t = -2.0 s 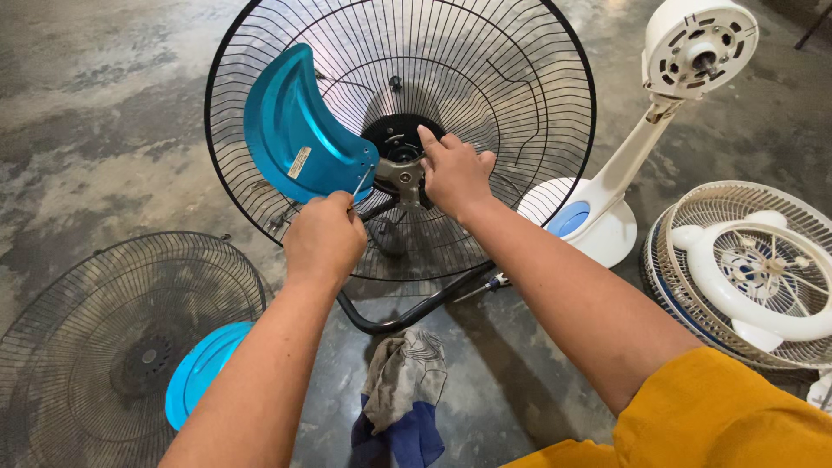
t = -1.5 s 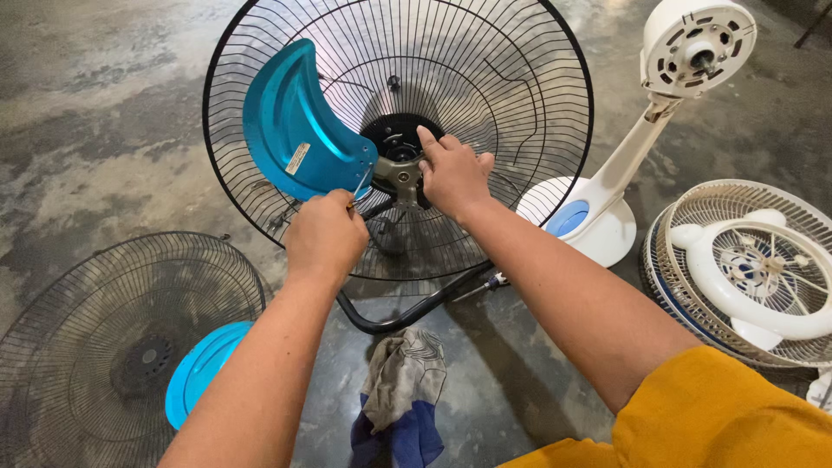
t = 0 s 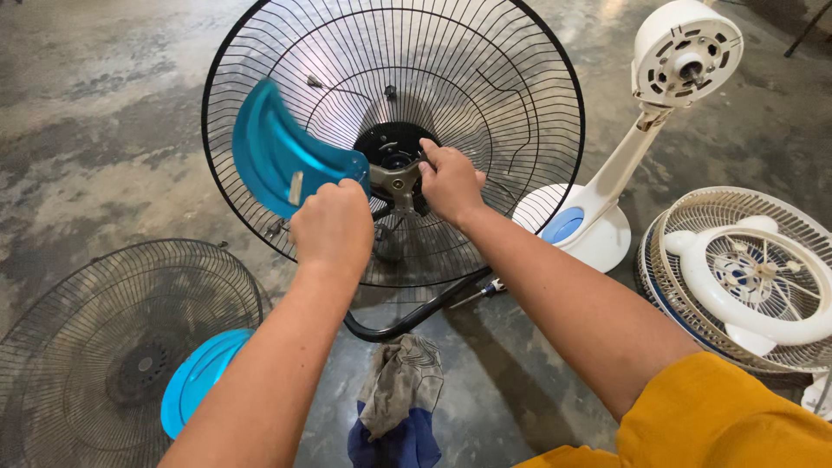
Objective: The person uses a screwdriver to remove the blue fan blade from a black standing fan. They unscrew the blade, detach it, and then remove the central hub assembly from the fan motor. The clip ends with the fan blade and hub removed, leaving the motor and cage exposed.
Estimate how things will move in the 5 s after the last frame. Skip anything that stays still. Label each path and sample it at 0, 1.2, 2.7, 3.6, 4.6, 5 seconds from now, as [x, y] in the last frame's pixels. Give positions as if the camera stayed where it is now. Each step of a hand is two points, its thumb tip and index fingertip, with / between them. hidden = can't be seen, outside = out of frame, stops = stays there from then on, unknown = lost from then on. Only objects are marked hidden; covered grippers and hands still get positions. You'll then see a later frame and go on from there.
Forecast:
blue fan blade with sticker: [286, 162] [279, 203] [353, 218] [363, 219] stops
right hand: [423, 167]/[422, 143] [422, 171]/[413, 152] [421, 184]/[417, 149] stops

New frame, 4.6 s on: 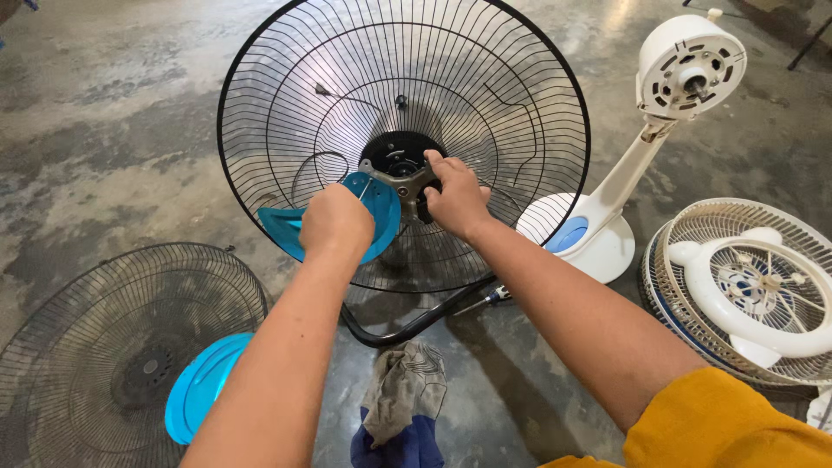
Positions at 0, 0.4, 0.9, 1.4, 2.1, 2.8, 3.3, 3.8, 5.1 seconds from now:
blue fan blade with sticker: [372, 224] [372, 224] [372, 224] [372, 224] [372, 224] [372, 224] [384, 232] [387, 236] [390, 236]
left hand: [355, 208]/[342, 205] [351, 214]/[340, 205] [371, 211]/[341, 200] [346, 207]/[339, 208] [354, 209]/[345, 209] [356, 220]/[343, 204] [359, 213]/[352, 212] [362, 213]/[350, 195] [360, 200]/[358, 200]
right hand: [428, 194]/[428, 153] [429, 195]/[428, 153] [429, 192]/[434, 151] [429, 195]/[434, 150] [429, 196]/[436, 149] [425, 186]/[427, 147] [404, 208]/[422, 212] [418, 195]/[424, 192] [416, 192]/[421, 187]

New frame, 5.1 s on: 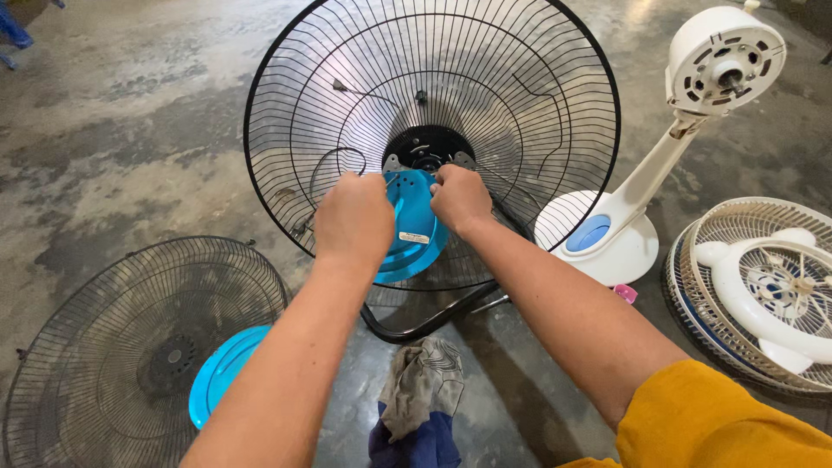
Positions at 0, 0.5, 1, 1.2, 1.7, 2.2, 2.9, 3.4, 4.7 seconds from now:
blue fan blade with sticker: [408, 231] [415, 228] [413, 229] [417, 228] [410, 227] [408, 229] [413, 230] [408, 228] [390, 233]
yellow and black screwdriver: [387, 190] hidden hidden hidden hidden [385, 193] [385, 194] [388, 187] [350, 206]
left hand: [377, 195]/[375, 195] [398, 216]/[379, 195] [383, 200]/[379, 200] [396, 212]/[380, 200] [382, 192]/[378, 191] [388, 207]/[370, 195] [388, 207]/[372, 192] [377, 195]/[373, 198] [372, 212]/[350, 232]

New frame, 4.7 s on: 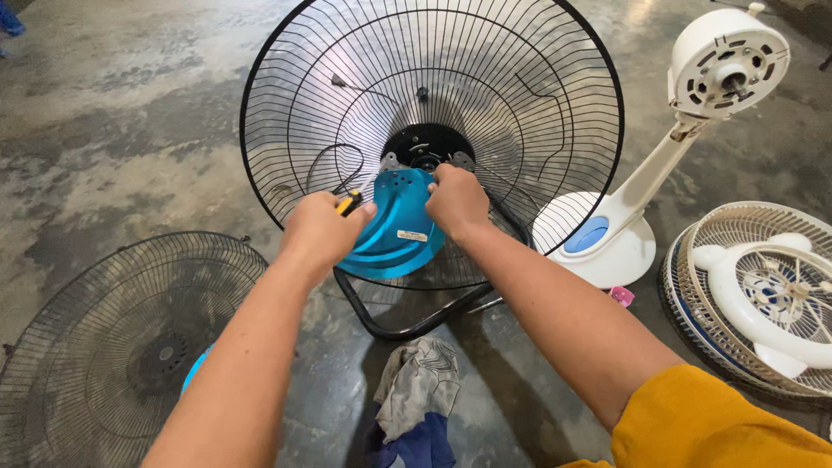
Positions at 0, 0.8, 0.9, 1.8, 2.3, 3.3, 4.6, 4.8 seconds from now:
blue fan blade with sticker: [387, 231] [387, 226] [386, 225] [388, 231] [384, 234] [544, 234] [589, 234] [572, 230]
yellow and black screwdriver: [347, 204] [358, 195] [357, 193] [360, 198] [353, 202] [506, 199] [550, 202] [532, 200]
left hand: [370, 210]/[347, 230] [370, 204]/[357, 204] [370, 202]/[357, 200] [375, 205]/[360, 207] [366, 210]/[355, 211] [514, 211]/[502, 205] [554, 213]/[542, 206] [537, 211]/[525, 205]
right hand: [431, 187]/[437, 184] [420, 186]/[424, 182] [408, 186]/[409, 181] [405, 177]/[400, 168] [406, 176]/[405, 170] [596, 201]/[596, 204] [644, 190]/[640, 197] [607, 175]/[603, 181]

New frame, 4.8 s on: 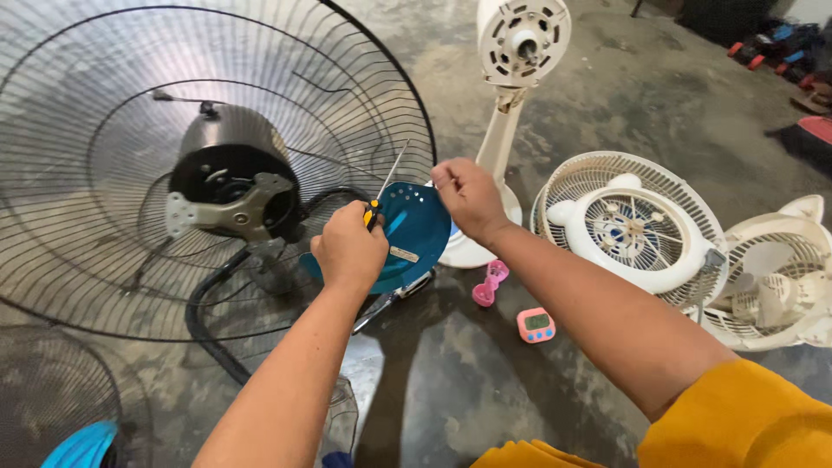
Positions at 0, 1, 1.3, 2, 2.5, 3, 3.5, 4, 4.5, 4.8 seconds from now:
blue fan blade with sticker: [403, 241] [213, 306] [149, 348] outside outside outside stops
yellow and black screwdriver: [373, 211] [126, 313] [64, 357] outside outside [106, 318] [182, 261] [193, 238] [191, 226] [200, 230]
left hand: [379, 222]/[368, 217] [141, 318]/[129, 316] [76, 363]/[61, 366] outside outside [127, 321]/[108, 317] [200, 262]/[188, 260] [213, 239]/[197, 237] [218, 233]/[214, 223] [223, 235]/[220, 222]
right hand: [434, 172]/[437, 178] [230, 249]/[237, 247] [181, 300]/[189, 276] [114, 435]/[118, 391] [117, 430]/[107, 391] [232, 230]/[220, 197] [267, 232]/[269, 217] [262, 231]/[266, 215] [267, 232]/[268, 216] [272, 229]/[271, 212]

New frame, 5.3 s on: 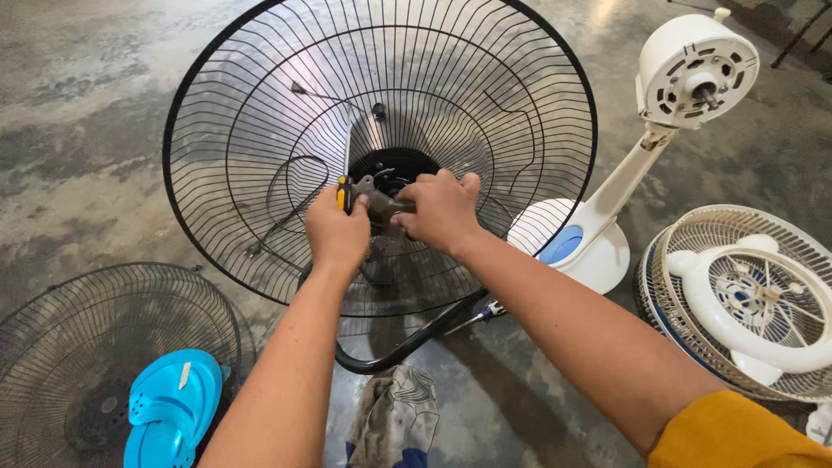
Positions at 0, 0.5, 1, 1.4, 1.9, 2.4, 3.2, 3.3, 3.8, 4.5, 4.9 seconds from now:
yellow and black screwdriver: [345, 191] [341, 192] [341, 193] [342, 195] [342, 197] [342, 202] [428, 175] [428, 138] [476, 137] [452, 131] [438, 137]
three-armed metal blade hub: [382, 205] [377, 207] [374, 210] [375, 211] [375, 212] [375, 214] [407, 224] [402, 223] [401, 223] [403, 218] [403, 212]
left hand: [365, 196]/[353, 193] [364, 200]/[356, 197] [364, 204]/[357, 199] [365, 203]/[358, 198] [365, 204]/[358, 199] [363, 205]/[351, 198] [401, 194]/[382, 175] [380, 193]/[349, 171] [389, 207]/[370, 195] [398, 197]/[391, 199] [402, 197]/[398, 190]
right hand: [396, 222]/[402, 204] [396, 223]/[413, 215] [403, 227]/[414, 213] [404, 225]/[419, 217] [405, 225]/[410, 213] [397, 222]/[403, 210] [423, 134]/[415, 150] [425, 144]/[416, 154] [443, 193]/[435, 192] [417, 168]/[403, 134] [402, 175]/[402, 177]

